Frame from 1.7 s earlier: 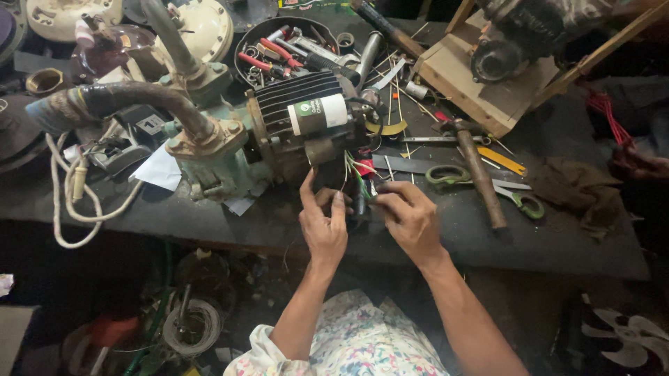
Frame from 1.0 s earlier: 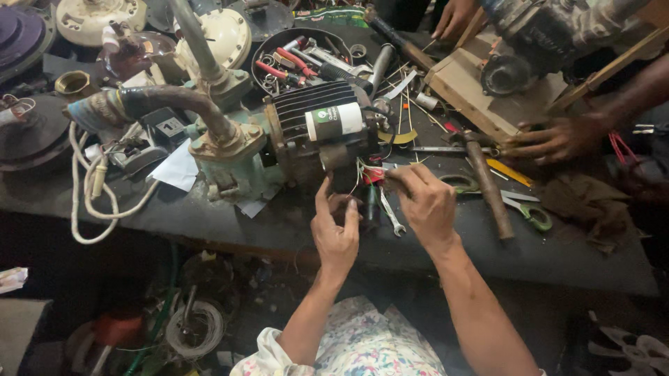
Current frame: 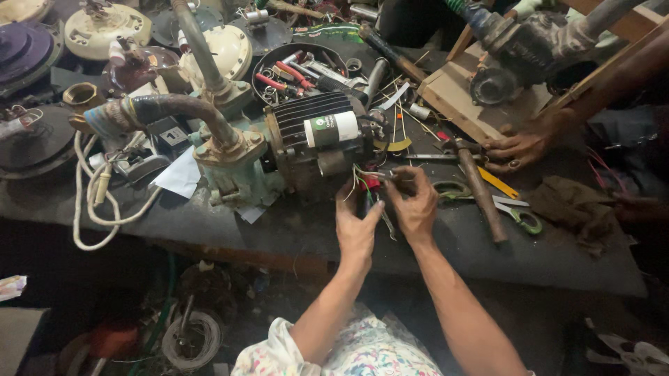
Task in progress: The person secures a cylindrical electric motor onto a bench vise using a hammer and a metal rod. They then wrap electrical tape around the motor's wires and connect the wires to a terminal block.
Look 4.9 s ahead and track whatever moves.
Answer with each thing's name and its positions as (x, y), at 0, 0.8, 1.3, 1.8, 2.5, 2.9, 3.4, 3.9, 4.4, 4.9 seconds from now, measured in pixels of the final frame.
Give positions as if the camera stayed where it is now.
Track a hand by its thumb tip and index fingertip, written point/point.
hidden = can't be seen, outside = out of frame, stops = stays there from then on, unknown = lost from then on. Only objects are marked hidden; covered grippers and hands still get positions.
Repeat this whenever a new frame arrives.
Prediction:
left hand: (382, 205)/(354, 179) (379, 195)/(375, 181) (373, 197)/(368, 184) (375, 200)/(369, 187) (376, 201)/(370, 185) (377, 203)/(370, 186) (374, 201)/(369, 189) (366, 195)/(359, 186) stops
right hand: (387, 182)/(396, 170) (393, 200)/(394, 191) (388, 193)/(388, 182) (391, 196)/(391, 191) (386, 173)/(385, 166) (389, 173)/(385, 165) (385, 187)/(383, 176) (388, 190)/(381, 177) (384, 194)/(380, 177) (385, 188)/(379, 178)

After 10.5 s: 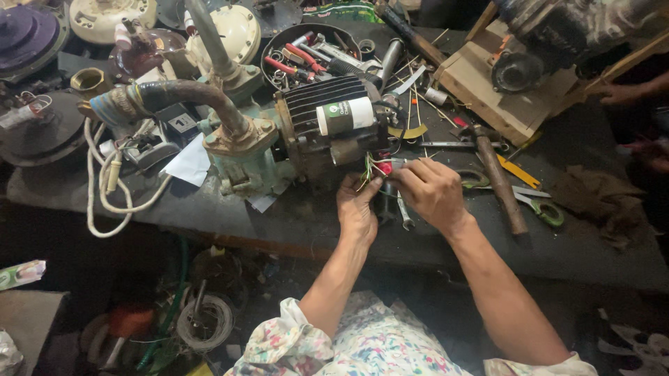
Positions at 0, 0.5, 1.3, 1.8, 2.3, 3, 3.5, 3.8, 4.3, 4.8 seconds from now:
left hand: (378, 181)/(366, 175) (381, 182)/(367, 176) (380, 181)/(368, 172) (389, 258)/(385, 233) (327, 242)/(300, 215) (343, 268)/(349, 241) (370, 260)/(381, 237) (374, 258)/(380, 231) (380, 245)/(373, 215) (396, 232)/(380, 193)
right hand: (390, 182)/(397, 174) (401, 172)/(401, 170) (400, 181)/(405, 171) (388, 226)/(391, 183) (392, 224)/(398, 200) (380, 259)/(377, 249) (406, 257)/(407, 250) (407, 261)/(405, 255) (413, 247)/(413, 242) (406, 212)/(400, 207)

